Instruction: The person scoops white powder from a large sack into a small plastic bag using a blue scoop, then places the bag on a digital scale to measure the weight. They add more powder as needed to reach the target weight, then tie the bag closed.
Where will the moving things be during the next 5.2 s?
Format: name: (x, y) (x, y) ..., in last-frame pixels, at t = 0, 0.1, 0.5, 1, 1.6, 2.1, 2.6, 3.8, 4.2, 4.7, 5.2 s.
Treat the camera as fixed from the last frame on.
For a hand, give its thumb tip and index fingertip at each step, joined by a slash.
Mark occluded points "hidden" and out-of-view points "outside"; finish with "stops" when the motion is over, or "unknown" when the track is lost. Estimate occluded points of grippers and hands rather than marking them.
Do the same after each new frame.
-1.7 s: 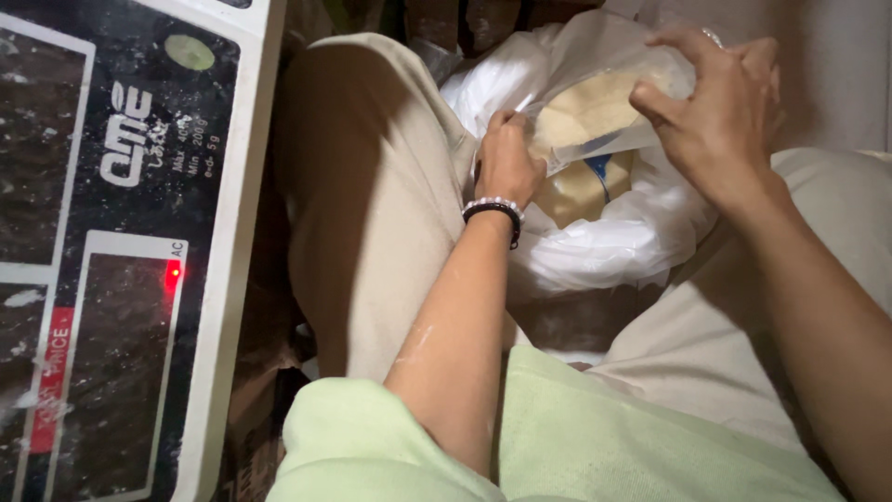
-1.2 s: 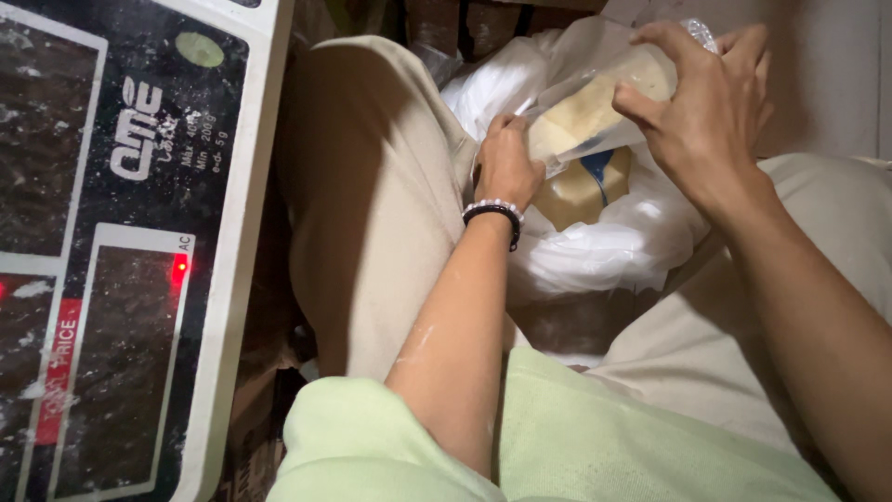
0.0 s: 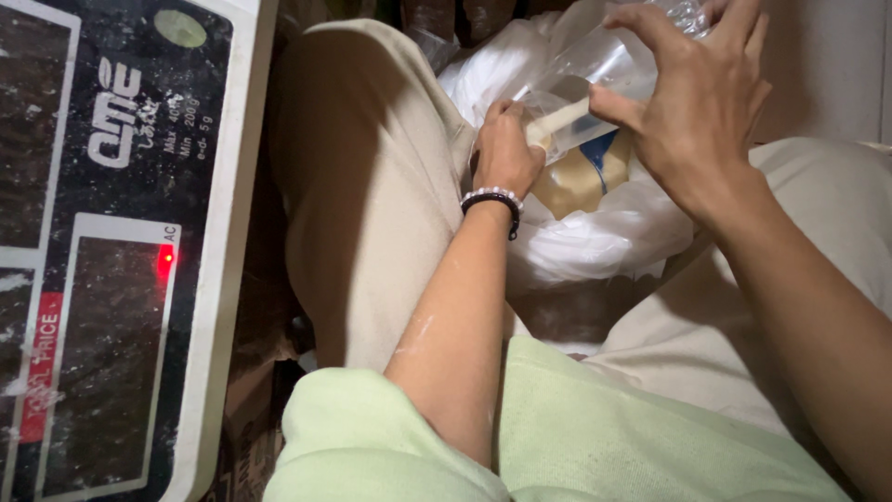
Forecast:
small clear plastic bag of powder: (538, 134) (539, 135) (544, 131) (548, 135) (555, 141) (564, 141) (560, 151) (554, 167) (575, 168) (617, 179) (655, 230)
clear plastic cup: (602, 81) (602, 82) (634, 79) (606, 135) hidden hidden (604, 151) stops
left hand: (526, 146)/(521, 103) (527, 146)/(521, 103) (529, 148)/(521, 104) (526, 142)/(521, 111) (525, 139)/(533, 109) (541, 145)/(553, 110) (539, 154)/(548, 137) (527, 165)/(535, 141) (546, 172)/(554, 135) (578, 168)/(592, 130) (619, 194)/(635, 143)
right hand: (587, 101)/(618, 23) (590, 99)/(619, 22) (620, 108)/(660, 32) (582, 157)/(616, 164) (578, 137)/(573, 147) (585, 139)/(589, 156) (571, 151)/(578, 158) (575, 154)/(564, 162) (600, 148)/(592, 163) (661, 145)/(649, 171) (736, 174)/(724, 209)

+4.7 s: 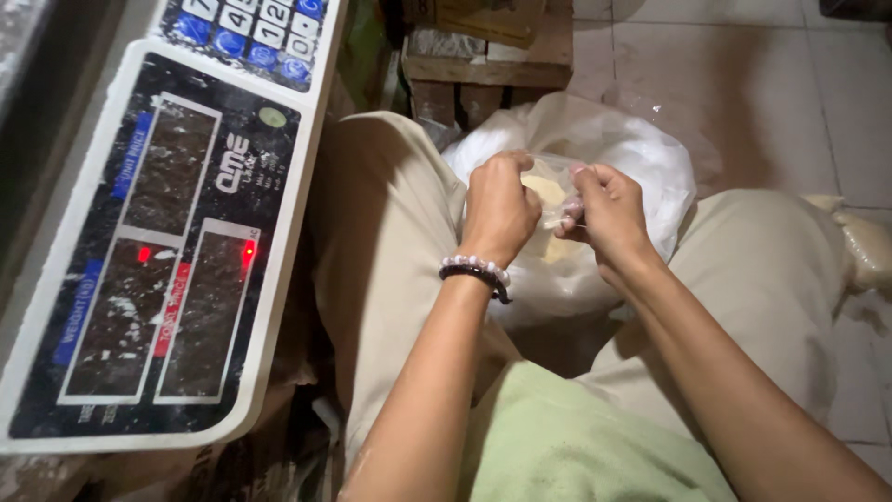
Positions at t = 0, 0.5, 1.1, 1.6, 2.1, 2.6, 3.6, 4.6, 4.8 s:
small clear plastic bag of powder: (548, 195) (561, 216) (563, 250) (542, 263) (533, 275) (508, 289) (480, 277) (477, 261) (471, 261)
left hand: (518, 187)/(527, 161) (532, 190)/(540, 158) (537, 199)/(544, 157) (513, 195)/(522, 146) (504, 207)/(508, 151) (476, 212)/(473, 151) (435, 199)/(436, 122) (432, 171)/(437, 96) (428, 166)/(433, 83)
right hand: (575, 169)/(571, 189) (605, 173)/(603, 198) (618, 180)/(615, 206) (606, 170)/(604, 199) (598, 175)/(602, 208) (577, 170)/(576, 208) (545, 148)/(554, 191) (549, 118)/(549, 164) (556, 103)/(554, 162)

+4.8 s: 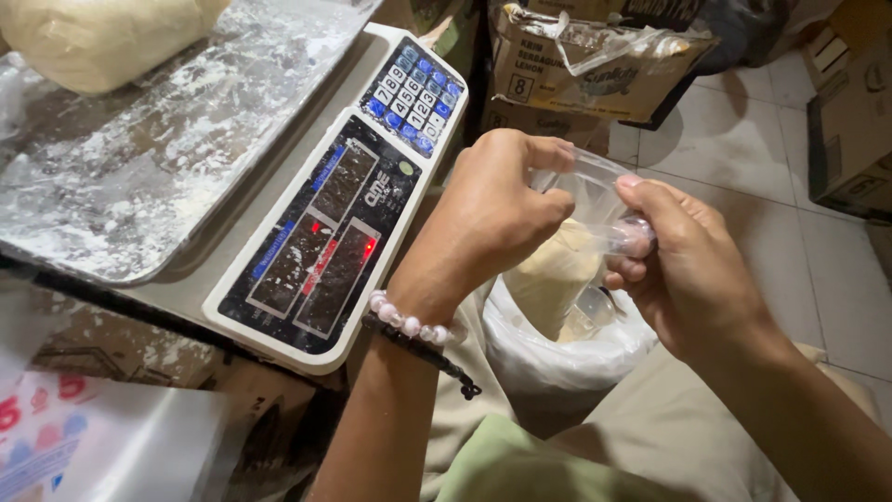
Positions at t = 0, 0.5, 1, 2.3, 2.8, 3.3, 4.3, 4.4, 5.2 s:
small clear plastic bag of powder: (562, 258) (562, 249) (563, 247) (556, 198) (554, 185) (544, 165) (525, 96) (518, 85) (456, 17)
left hand: (556, 196)/(562, 157) (561, 182)/(564, 138) (567, 177)/(573, 128) (564, 104)/(581, 54) (565, 75)/(583, 22) (549, 52)/(568, 2) outside outside outside
right hand: (630, 180)/(624, 209) (644, 164)/(642, 192) (655, 157)/(652, 185) (670, 92)/(661, 119) (673, 62)/(670, 100) (667, 30)/(660, 65) outside outside outside

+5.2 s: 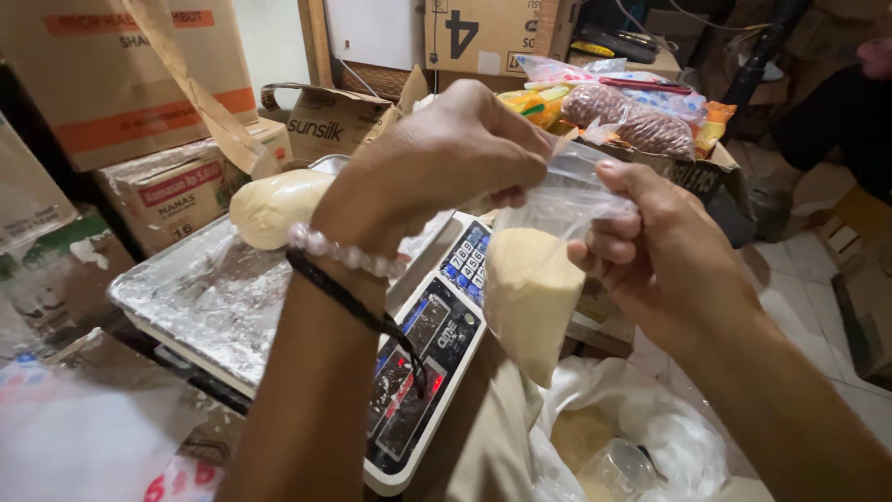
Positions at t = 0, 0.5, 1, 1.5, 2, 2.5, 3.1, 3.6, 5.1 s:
small clear plastic bag of powder: (538, 273) (477, 234) (393, 191) (340, 192) (296, 184) (299, 175) (300, 181) stops
left hand: (533, 169)/(533, 165) (441, 120)/(416, 141) (360, 76)/(344, 95) (291, 60)/(269, 78) (275, 82)/(277, 92) (263, 78)/(256, 75) (258, 83)/(237, 64) (287, 185)/(280, 162) (281, 156)/(245, 179)
right hand: (610, 169)/(623, 187) (528, 110)/(545, 117) (416, 58)/(418, 73) (310, 54)/(338, 72) (280, 52)/(308, 62) (305, 209)/(310, 158) (321, 237)/(305, 195) (318, 196)/(306, 191) (348, 162)/(342, 196)

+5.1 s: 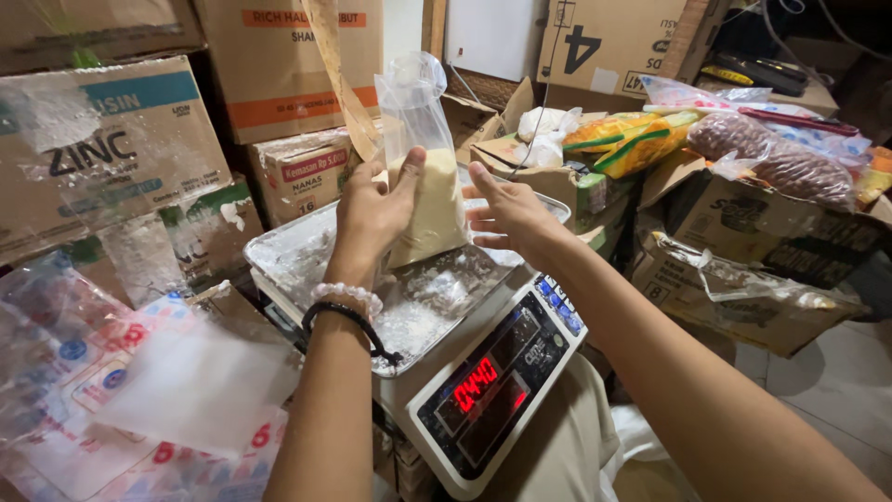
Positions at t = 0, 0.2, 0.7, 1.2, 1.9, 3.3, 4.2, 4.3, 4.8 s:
left hand: (425, 154)/(382, 169) (408, 143)/(365, 152) (415, 162)/(354, 140) (474, 176)/(417, 138) (522, 199)/(492, 168) (680, 278)/(666, 253) (727, 393)/(711, 361) (729, 405)/(715, 372) (703, 447)/(683, 414)
right hand: (478, 166)/(461, 197) (486, 161)/(470, 190) (513, 160)/(491, 190) (540, 163)/(510, 191) (560, 167)/(529, 192) (706, 221)/(661, 234) (728, 344)/(703, 342) (728, 357)/(706, 353) (715, 428)/(703, 425)

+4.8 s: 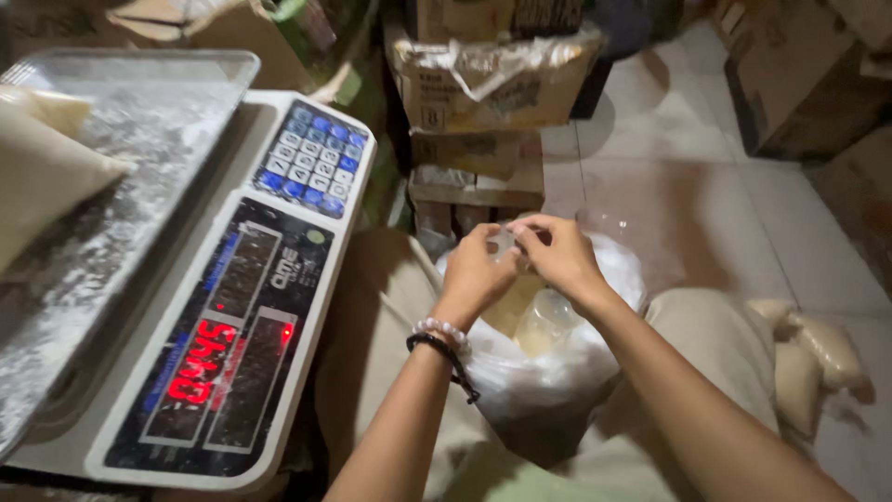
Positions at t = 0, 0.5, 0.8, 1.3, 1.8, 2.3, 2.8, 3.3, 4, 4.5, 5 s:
clear plastic cup: (548, 321) (548, 321) (548, 321) (548, 321) (541, 313) (533, 293) (507, 292) stops
left hand: (515, 253)/(493, 229) (507, 279)/(486, 263) (506, 294)/(489, 280) (498, 322)/(487, 309) (492, 324)/(485, 310) (494, 316)/(488, 301) (505, 333)/(505, 314) (507, 336)/(509, 318) (540, 362)/(530, 347) (549, 385)/(557, 355) (542, 381)/(561, 362)
right hand: (517, 230)/(510, 232) (511, 344)/(521, 329) (504, 372)/(512, 344) (518, 341)/(527, 327) (549, 339)/(550, 287) (545, 320)/(573, 270) (537, 312)/(540, 312) (562, 335)/(568, 336) (559, 322)/(573, 301) (561, 282)/(567, 278) (566, 276)/(568, 278)

